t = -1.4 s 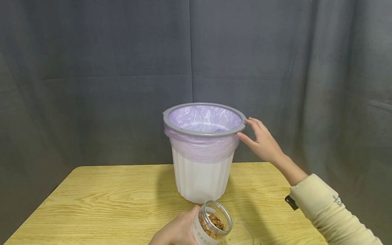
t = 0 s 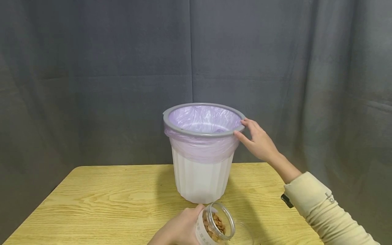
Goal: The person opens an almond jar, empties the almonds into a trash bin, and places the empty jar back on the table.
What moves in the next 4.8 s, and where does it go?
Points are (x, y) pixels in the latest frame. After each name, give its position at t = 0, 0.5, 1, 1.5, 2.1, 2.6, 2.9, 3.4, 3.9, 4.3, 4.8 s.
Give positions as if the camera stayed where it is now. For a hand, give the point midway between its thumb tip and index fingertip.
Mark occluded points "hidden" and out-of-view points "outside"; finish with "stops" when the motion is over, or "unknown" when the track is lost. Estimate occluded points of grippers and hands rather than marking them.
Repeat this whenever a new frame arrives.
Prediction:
clear plastic jar of almonds: (214, 227) (212, 217) (210, 207) (209, 200) (206, 191) (204, 184) (203, 181) (201, 175) (199, 171) (196, 166) (194, 157)
left hand: (211, 223) (208, 217) (206, 207) (205, 201) (202, 193) (201, 186) (200, 183) (198, 179) (196, 175) (193, 171) (191, 164)

